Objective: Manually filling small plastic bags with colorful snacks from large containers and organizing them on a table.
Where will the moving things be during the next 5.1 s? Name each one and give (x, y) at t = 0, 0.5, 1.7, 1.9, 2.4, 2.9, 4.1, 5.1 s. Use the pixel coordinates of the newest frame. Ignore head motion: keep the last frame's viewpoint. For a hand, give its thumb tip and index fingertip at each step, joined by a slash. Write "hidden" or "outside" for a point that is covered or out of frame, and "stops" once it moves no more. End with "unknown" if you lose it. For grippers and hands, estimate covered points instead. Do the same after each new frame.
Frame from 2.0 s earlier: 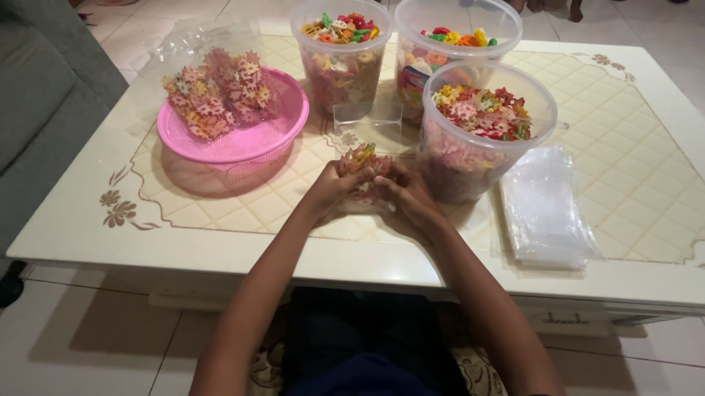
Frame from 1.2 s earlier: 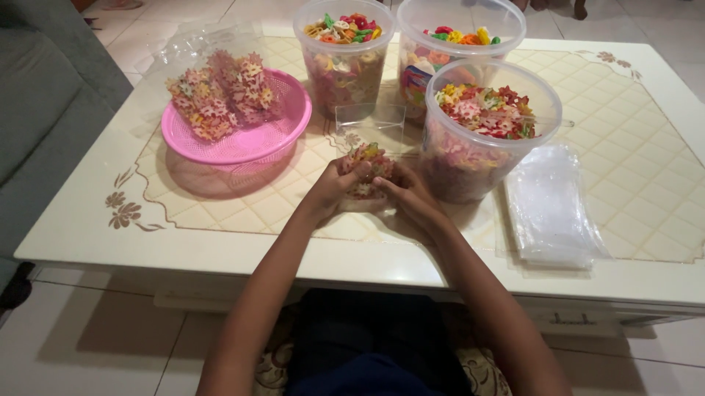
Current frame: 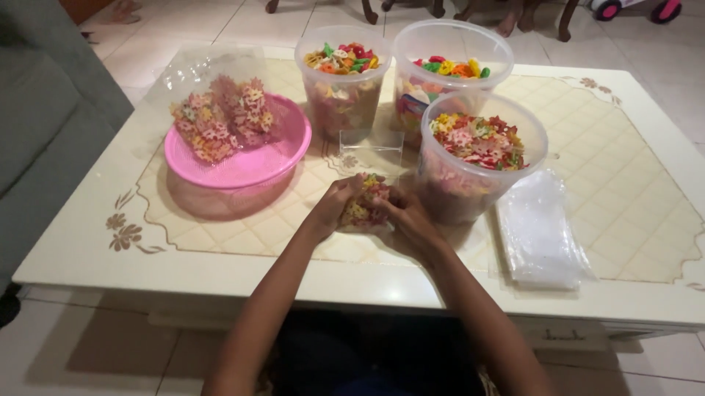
clear plastic bag of flower-shaped snacks: (366, 191) (368, 189) (362, 191) (353, 206) (331, 201) (323, 204) stops
left hand: (369, 175)/(383, 183) (380, 187)/(381, 186) (355, 159)/(373, 156) (333, 158)/(364, 143) (386, 204)/(385, 174) (383, 207)/(384, 177) stops
right hand: (357, 195)/(368, 203) (368, 191)/(372, 203) (366, 211)/(371, 186) (359, 222)/(362, 198) (487, 127)/(493, 110) (502, 140)/(503, 135) (490, 138)/(478, 142) (489, 137)/(477, 145)

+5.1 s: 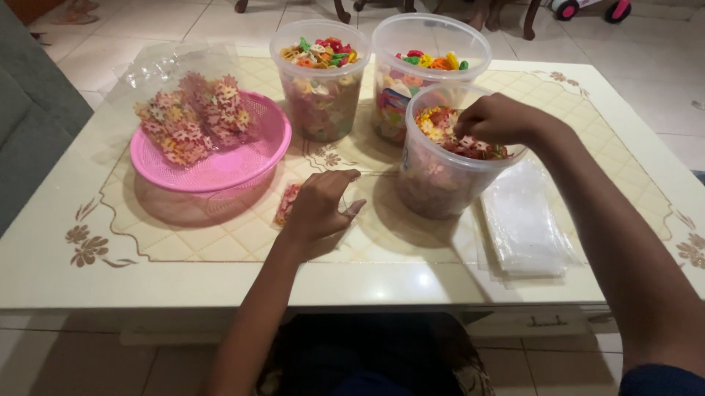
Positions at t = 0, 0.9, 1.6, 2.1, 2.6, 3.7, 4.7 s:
clear plastic bag of flower-shaped snacks: (297, 206) (327, 200) (302, 201) (306, 204) (306, 204) (307, 207) (300, 204)
clear plastic spoon: hidden (448, 147) (411, 131) hidden hidden hidden (464, 125)
left hand: (360, 203)/(360, 173) (358, 190)/(346, 164) (364, 192)/(354, 167) (366, 200)/(360, 172) (367, 201)/(361, 174) (364, 193)/(356, 170) (361, 192)/(353, 169)
right hand: (465, 130)/(454, 138) (470, 140)/(455, 149) (456, 129)/(439, 133) (465, 133)/(456, 134) (464, 116)/(456, 125) (452, 147)/(423, 151) (485, 123)/(466, 130)

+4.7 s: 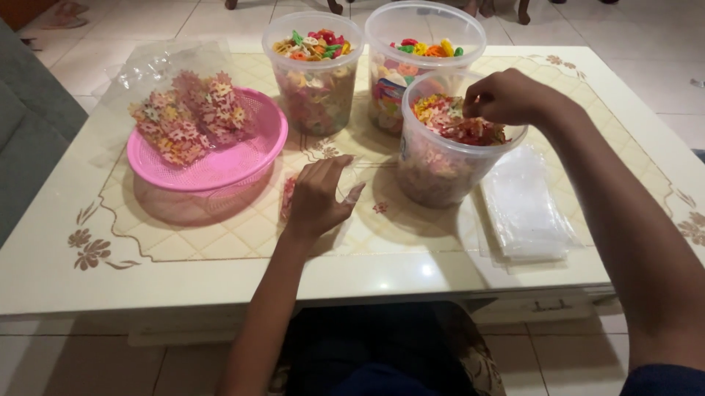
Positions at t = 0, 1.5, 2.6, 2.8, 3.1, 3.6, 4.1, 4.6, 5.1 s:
clear plastic bag of flower-shaped snacks: (300, 199) (316, 201) (294, 204) (293, 205) (292, 205) (320, 197) (293, 207) (293, 208) (299, 207)
clear plastic spoon: (460, 113) (411, 162) (452, 119) (458, 112) (464, 105) (420, 155) (483, 114) (452, 121) (466, 109)
left hand: (360, 185)/(351, 162) (391, 191)/(377, 147) (358, 187)/(345, 159) (357, 188)/(344, 158) (353, 181)/(343, 157) (376, 196)/(383, 140) (360, 178)/(347, 152) (358, 188)/(345, 159) (365, 182)/(352, 154)
right hand: (481, 110)/(463, 118) (437, 143)/(420, 149) (465, 117)/(454, 120) (472, 113)/(463, 109) (480, 107)/(473, 103) (457, 138)/(442, 145) (507, 98)/(487, 105) (463, 119)/(454, 121) (491, 105)/(477, 106)

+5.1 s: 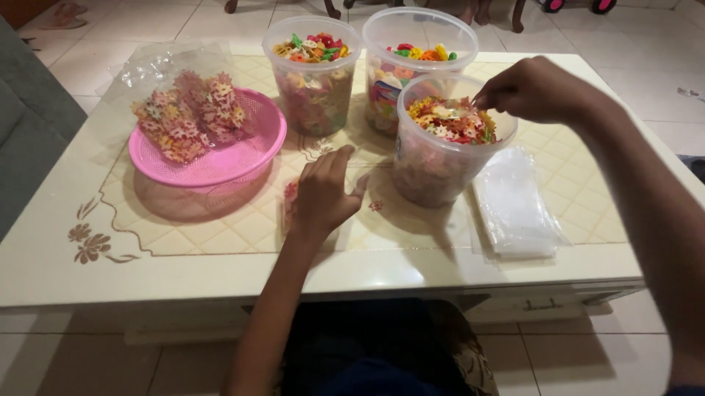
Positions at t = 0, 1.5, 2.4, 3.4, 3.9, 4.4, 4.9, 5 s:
clear plastic bag of flower-shaped snacks: (300, 201) (310, 197) (324, 203) (341, 177) stops
clear plastic spoon: (463, 108) (504, 127) stops
left hand: (364, 178)/(352, 151) (290, 153)/(296, 136) (278, 150)/(318, 134) (354, 190)/(351, 173) (357, 187)/(353, 178) (352, 177)/(355, 172) (358, 179)/(359, 172) (357, 181)/(357, 171)
right hand: (487, 104)/(473, 105) (396, 214)/(385, 214) (338, 239)/(341, 197) (342, 201)/(348, 199) (342, 196)/(350, 203) (342, 203)/(346, 200) (341, 195)/(348, 199) (343, 195)/(350, 200)

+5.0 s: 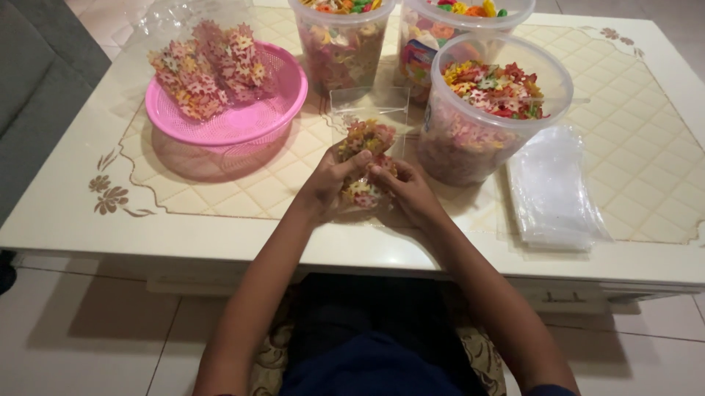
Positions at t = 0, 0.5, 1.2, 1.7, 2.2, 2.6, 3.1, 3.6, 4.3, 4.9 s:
clear plastic bag of flower-shaped snacks: (367, 151) (361, 156) (359, 153) (374, 141) (374, 139) (371, 148) (371, 149) (363, 171) (346, 143) (371, 169)
clear plastic spoon: (560, 100) (560, 100) (560, 100) (560, 100) (560, 100) (560, 100) (560, 100) (560, 100) (540, 87) (528, 78)
left hand: (381, 154)/(382, 143) (371, 145)/(373, 124) (377, 160)/(369, 121) (379, 165)/(371, 129) (380, 160)/(374, 138) (385, 158)/(379, 143) (387, 152)/(384, 149) (340, 116)/(381, 103) (379, 137)/(371, 106) (397, 166)/(393, 132)
right hand: (364, 168)/(372, 174) (359, 173)/(370, 175) (362, 179)/(370, 164) (371, 170)/(382, 158) (370, 175)/(382, 163) (372, 180)/(381, 154) (376, 163)/(379, 164) (365, 170)/(369, 177) (529, 76)/(520, 67) (558, 74)/(546, 84)

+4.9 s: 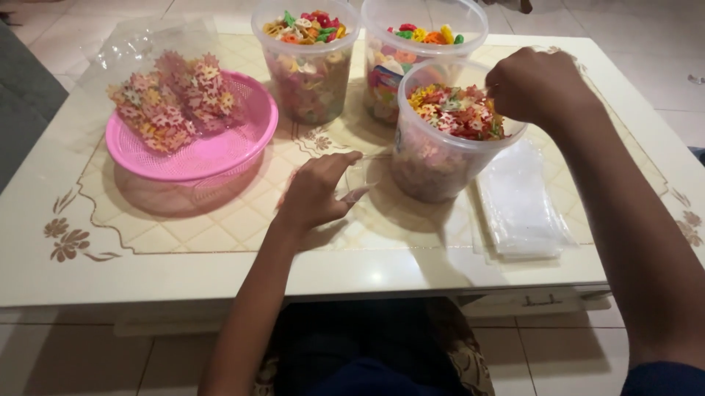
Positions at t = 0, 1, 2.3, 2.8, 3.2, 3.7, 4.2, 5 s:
clear plastic bag of flower-shaped snacks: (342, 192) (343, 190) (361, 168) (363, 173) (360, 175) (358, 168) (320, 179) (310, 195)
clear plastic spoon: (481, 100) (470, 99) (483, 101) (456, 117) (457, 117) (462, 103) (415, 130) (470, 114)
left hand: (366, 188)/(360, 156) (367, 186)/(359, 154) (364, 174)/(367, 125) (373, 178)/(366, 139) (372, 179)/(362, 140) (366, 179)/(365, 132) (387, 173)/(380, 125) (365, 188)/(364, 145)
right hand: (507, 95)/(498, 104) (487, 98)/(474, 98) (515, 103)/(495, 106) (472, 118)/(460, 116) (479, 117)/(460, 117) (504, 97)/(479, 95) (463, 111)/(450, 124) (496, 106)/(476, 113)

